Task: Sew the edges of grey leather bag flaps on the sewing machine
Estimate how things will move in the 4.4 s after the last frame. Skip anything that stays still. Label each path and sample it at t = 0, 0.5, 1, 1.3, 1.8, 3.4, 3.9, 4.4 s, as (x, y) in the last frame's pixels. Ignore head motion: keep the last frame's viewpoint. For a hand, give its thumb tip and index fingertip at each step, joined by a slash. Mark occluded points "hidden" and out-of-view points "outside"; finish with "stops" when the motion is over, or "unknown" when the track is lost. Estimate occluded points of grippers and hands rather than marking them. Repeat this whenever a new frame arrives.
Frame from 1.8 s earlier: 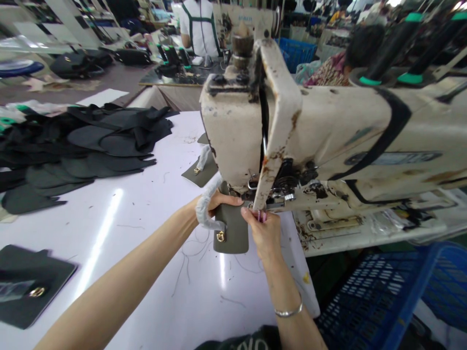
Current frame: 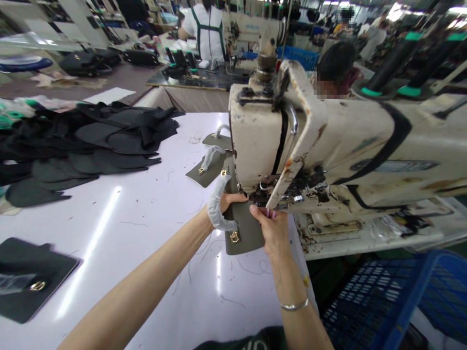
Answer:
grey leather bag flap with wrapped handle: (239, 209) (238, 212) (244, 216) (244, 215) (243, 212) (241, 202) (240, 199) (236, 192)
pink thread snips: (269, 212) (270, 221) (283, 207) (285, 206) (284, 207) (274, 217) (276, 223) (272, 218)
left hand: (250, 197)/(249, 193) (249, 202)/(246, 193) (255, 206)/(247, 202) (255, 206)/(246, 203) (254, 204)/(246, 198) (247, 193)/(247, 186) unknown
right hand: (251, 206)/(251, 209) (255, 214)/(254, 224) (266, 209)/(270, 218) (266, 209)/(269, 216) (266, 208)/(270, 215) (256, 213)/(266, 228) (257, 218)/(269, 234) (255, 209)/(257, 222)

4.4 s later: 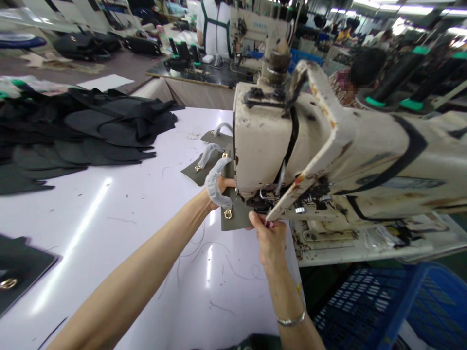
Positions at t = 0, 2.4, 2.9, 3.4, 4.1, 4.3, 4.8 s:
grey leather bag flap with wrapped handle: (233, 194) (229, 184) (228, 185) (226, 183) (207, 201) (204, 215) (211, 225)
pink thread snips: (269, 224) (256, 221) (256, 220) (256, 219) (261, 222) (267, 223) (269, 224)
right hand: (252, 213)/(254, 228) (244, 210)/(243, 228) (244, 208)/(241, 225) (244, 207)/(241, 218) (247, 210)/(250, 226) (251, 212)/(258, 232) (253, 216)/(256, 234)

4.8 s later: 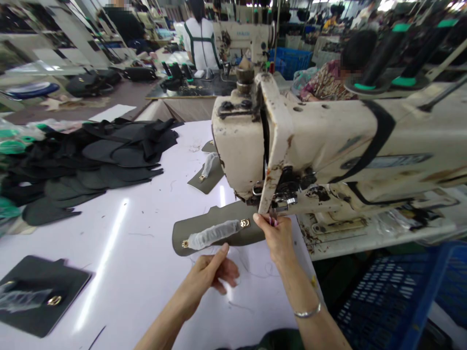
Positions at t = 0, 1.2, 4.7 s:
grey leather bag flap with wrapped handle: (219, 227) (208, 224) (223, 258)
left hand: (229, 243)/(232, 262) (249, 214)/(248, 202) (249, 207)/(247, 216)

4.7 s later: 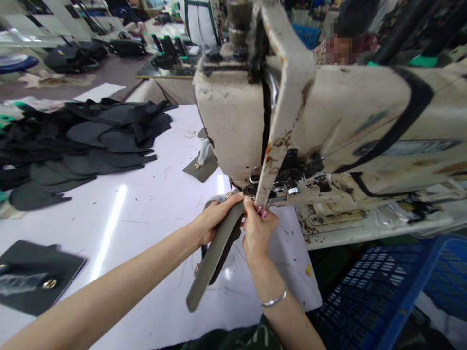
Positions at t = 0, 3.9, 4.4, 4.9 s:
grey leather bag flap with wrapped handle: (217, 248) (214, 195) stops
grey leather bag flap with wrapped handle: hidden outside (328, 279) (223, 271)
pink thread snips: hidden outside (309, 221) hidden

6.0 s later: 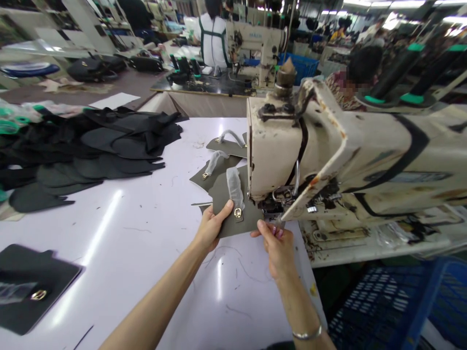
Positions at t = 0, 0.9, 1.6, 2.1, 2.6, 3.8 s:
grey leather bag flap with wrapped handle: (235, 201) (233, 187) (234, 186) (235, 185) (234, 184) (220, 204)
left hand: (233, 203)/(233, 202) (242, 202)/(232, 191) (244, 196)/(234, 186) (244, 196)/(235, 185) (243, 195)/(234, 184) (224, 208)/(217, 198)
right hand: (260, 222)/(255, 235) (259, 215)/(249, 224) (258, 212)/(250, 222) (258, 210)/(249, 221) unknown

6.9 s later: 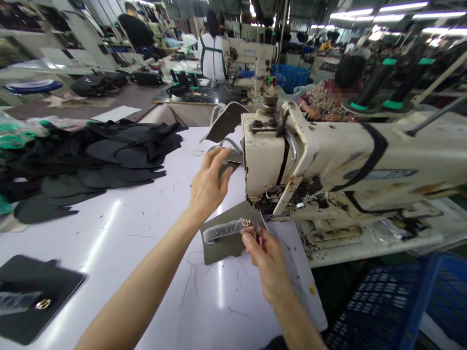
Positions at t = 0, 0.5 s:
pink thread snips: (258, 236) (274, 225)
left hand: (225, 174)/(230, 159) (260, 254)/(270, 258)
right hand: (248, 233)/(244, 235) (258, 223)/(256, 230)

